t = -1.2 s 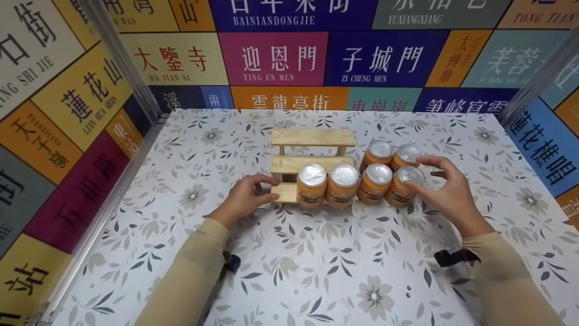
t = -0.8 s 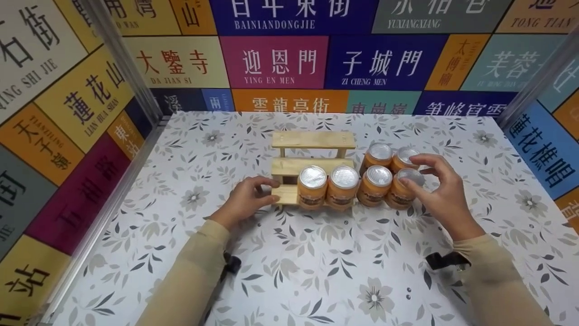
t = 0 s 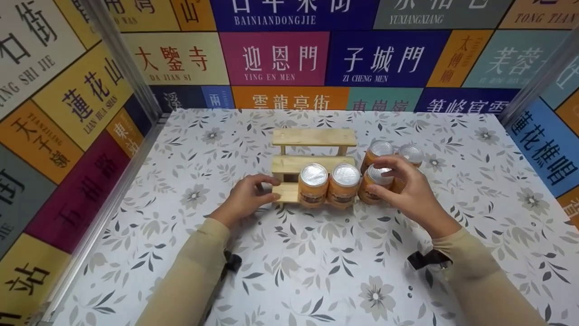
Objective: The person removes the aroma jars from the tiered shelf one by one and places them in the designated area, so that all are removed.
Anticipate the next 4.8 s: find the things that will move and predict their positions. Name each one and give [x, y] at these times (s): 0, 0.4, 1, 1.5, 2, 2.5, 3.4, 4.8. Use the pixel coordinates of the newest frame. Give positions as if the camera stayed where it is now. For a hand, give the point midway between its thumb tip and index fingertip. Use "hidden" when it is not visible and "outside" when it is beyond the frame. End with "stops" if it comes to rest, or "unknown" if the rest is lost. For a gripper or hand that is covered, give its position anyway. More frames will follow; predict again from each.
orange can with silver lid: [343, 186] [343, 186] [343, 186] [344, 186] [359, 185] [371, 195] [374, 210] [375, 214]
right hand: [377, 170] [362, 172] [351, 171] [352, 174] [369, 176] [381, 185] [384, 203] [340, 177]

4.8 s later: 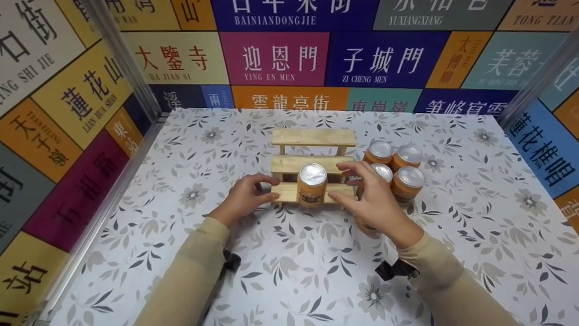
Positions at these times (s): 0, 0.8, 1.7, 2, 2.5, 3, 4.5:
orange can with silver lid: [311, 185] [312, 184] [314, 187] [318, 187] [338, 180] [367, 171] [413, 206]
right hand: [339, 176] [317, 173] [321, 177] [326, 177] [347, 168] [378, 158] [424, 195]

